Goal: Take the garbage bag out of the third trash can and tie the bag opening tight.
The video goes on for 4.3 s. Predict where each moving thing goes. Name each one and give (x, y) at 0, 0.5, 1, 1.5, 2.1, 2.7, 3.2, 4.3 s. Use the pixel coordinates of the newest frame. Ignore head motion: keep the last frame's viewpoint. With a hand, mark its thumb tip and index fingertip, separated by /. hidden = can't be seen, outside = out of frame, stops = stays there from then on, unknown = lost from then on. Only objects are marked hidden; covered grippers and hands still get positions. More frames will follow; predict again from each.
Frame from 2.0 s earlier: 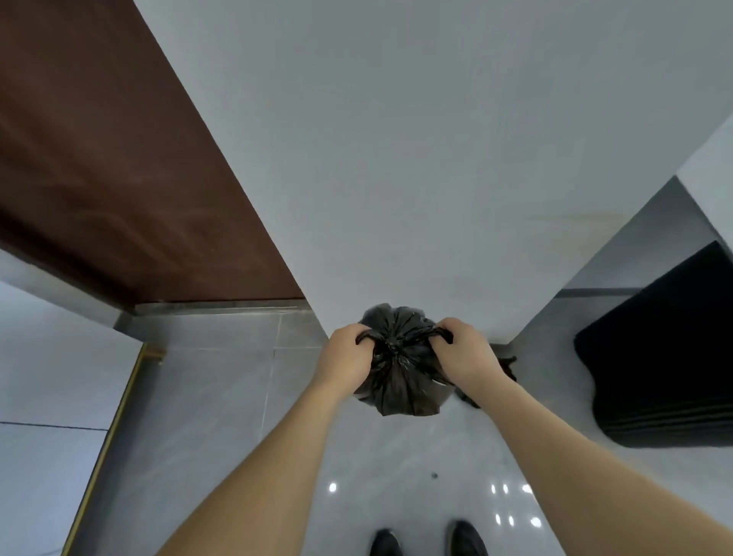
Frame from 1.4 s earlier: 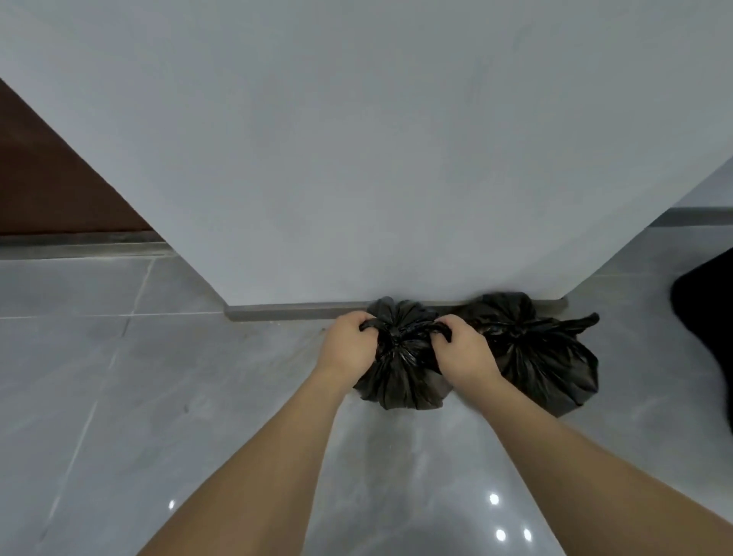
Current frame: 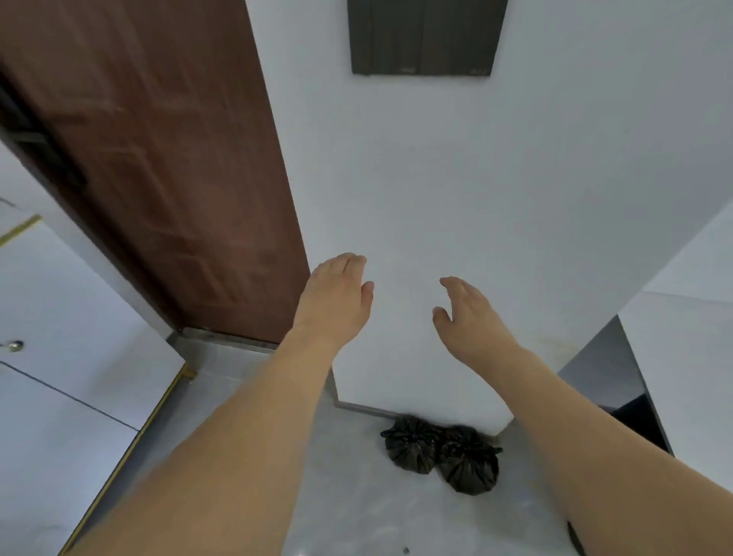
left hand: (367, 280)/(358, 256) (244, 281)/(235, 249) (64, 354)/(53, 327) outside outside unknown
right hand: (441, 305)/(446, 277) (343, 310)/(352, 271) (187, 349)/(194, 309) (95, 416)/(92, 379) outside unknown

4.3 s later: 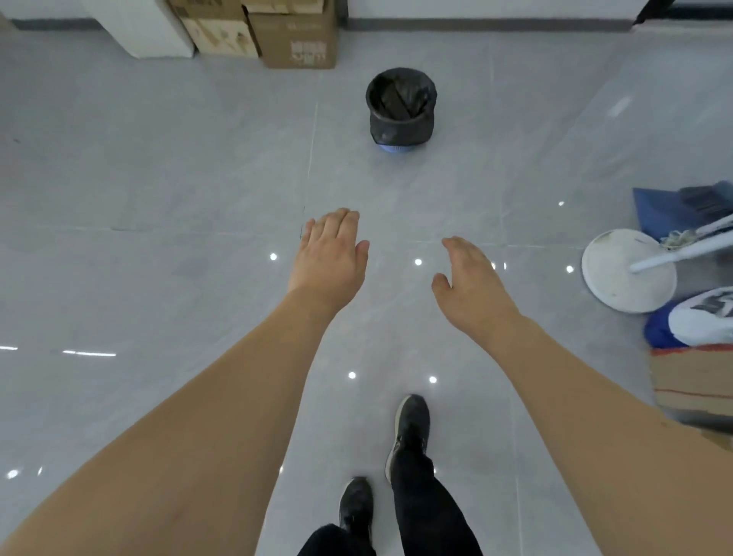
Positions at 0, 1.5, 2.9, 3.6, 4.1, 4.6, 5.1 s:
left hand: (360, 242)/(350, 213) (367, 124)/(368, 137) (377, 121)/(381, 122) (370, 85)/(371, 89) (365, 93)/(365, 96) (364, 72)/(363, 71) (368, 65)/(364, 72)
right hand: (441, 273)/(449, 238) (423, 132)/(420, 146) (420, 122)/(417, 120) (419, 79)/(422, 87) (416, 87)/(418, 88) (422, 82)/(422, 82) (430, 63)/(429, 67)

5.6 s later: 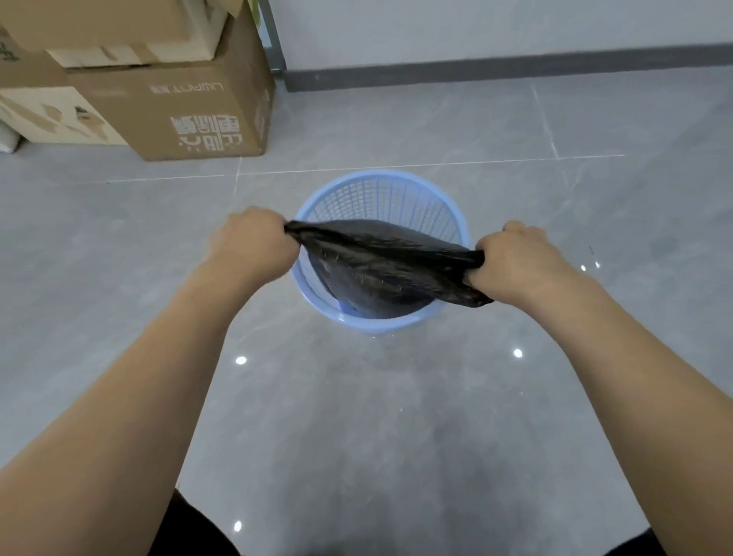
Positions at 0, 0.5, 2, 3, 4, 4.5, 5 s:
black plastic garbage bag: (384, 266) (611, 160) (588, 440) (568, 422) (539, 422) (565, 416) (549, 441)
left hand: (283, 233)/(280, 247) (566, 119)/(592, 113) (504, 377)/(507, 379) (484, 369)/(482, 371) (449, 429)/(453, 422) (483, 468)/(491, 456) (496, 446)/(502, 438)
right hand: (473, 270)/(483, 274) (719, 175)/(683, 159) outside (632, 503)/(663, 509) (621, 465)/(621, 490) (655, 397)/(648, 407) (554, 451)/(536, 427)

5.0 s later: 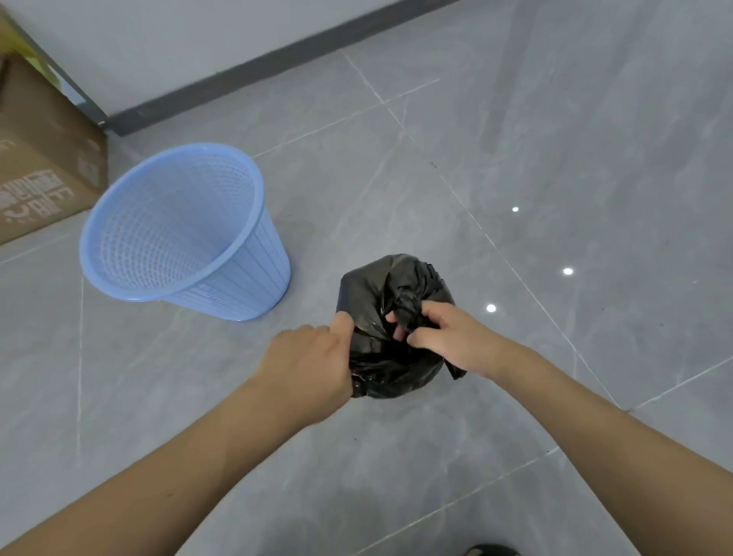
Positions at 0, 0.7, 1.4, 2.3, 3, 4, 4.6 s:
black plastic garbage bag: (392, 327) (398, 327) (402, 334) (400, 337) (409, 346) (418, 350) (394, 335)
left hand: (337, 352)/(336, 341) (350, 314)/(351, 311) (354, 295)/(372, 287) (381, 284)/(380, 280) (363, 315)/(387, 290) (401, 339)/(396, 323) (342, 300)/(358, 304)
right hand: (404, 336)/(386, 323) (395, 340)/(373, 321) (413, 337)/(432, 335) (430, 307)/(404, 287) (421, 325)/(408, 326) (430, 302)/(422, 323) (426, 291)/(410, 293)

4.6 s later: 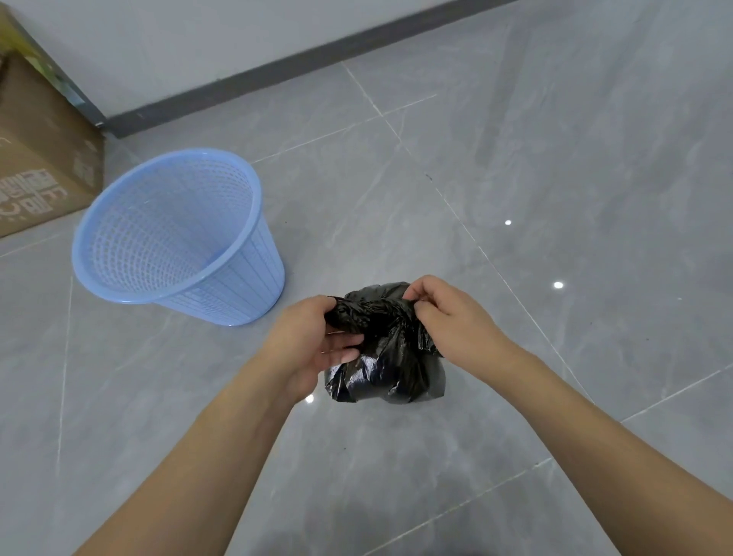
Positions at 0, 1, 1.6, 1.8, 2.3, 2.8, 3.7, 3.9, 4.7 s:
black plastic garbage bag: (387, 344) (378, 361) (378, 352) (383, 340) (390, 352) (386, 386) (385, 371) (390, 372) (409, 380)
left hand: (336, 308)/(352, 313) (301, 350)/(298, 364) (326, 328)/(318, 353) (343, 350)/(334, 377) (354, 359)/(367, 358) (347, 315)/(356, 322) (367, 324)/(372, 327) (388, 348)/(375, 324) (384, 336)/(388, 334)
right hand: (420, 301)/(404, 303) (436, 292)/(459, 314) (428, 324)/(448, 362) (421, 305)/(407, 317) (391, 341)/(407, 354) (384, 355)/(393, 346) (402, 340)/(390, 329) (404, 342)/(393, 335) (409, 355)/(403, 356)

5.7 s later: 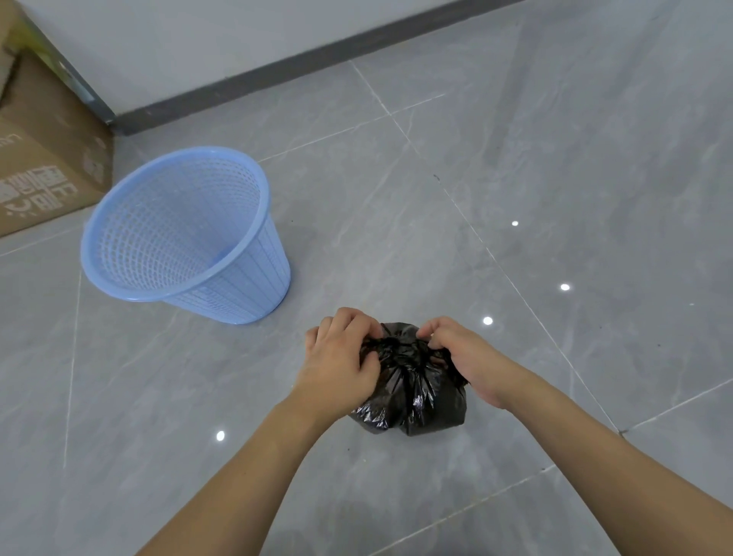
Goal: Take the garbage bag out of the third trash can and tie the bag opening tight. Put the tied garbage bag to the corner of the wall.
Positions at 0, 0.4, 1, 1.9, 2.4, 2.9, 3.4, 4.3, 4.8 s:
black plastic garbage bag: (410, 379) (411, 371) (401, 359) (392, 357) (389, 358) (359, 255) hidden hidden hidden
left hand: (375, 353)/(383, 337) (390, 339)/(384, 348) (364, 317)/(376, 315) (332, 328)/(341, 332) (359, 333)/(367, 326) (316, 229)/(330, 226) unknown
right hand: (432, 345)/(416, 340) (427, 336)/(414, 326) (418, 321)/(406, 319) (438, 317)/(424, 319) (409, 334)/(404, 323) (383, 219)/(378, 212) unknown

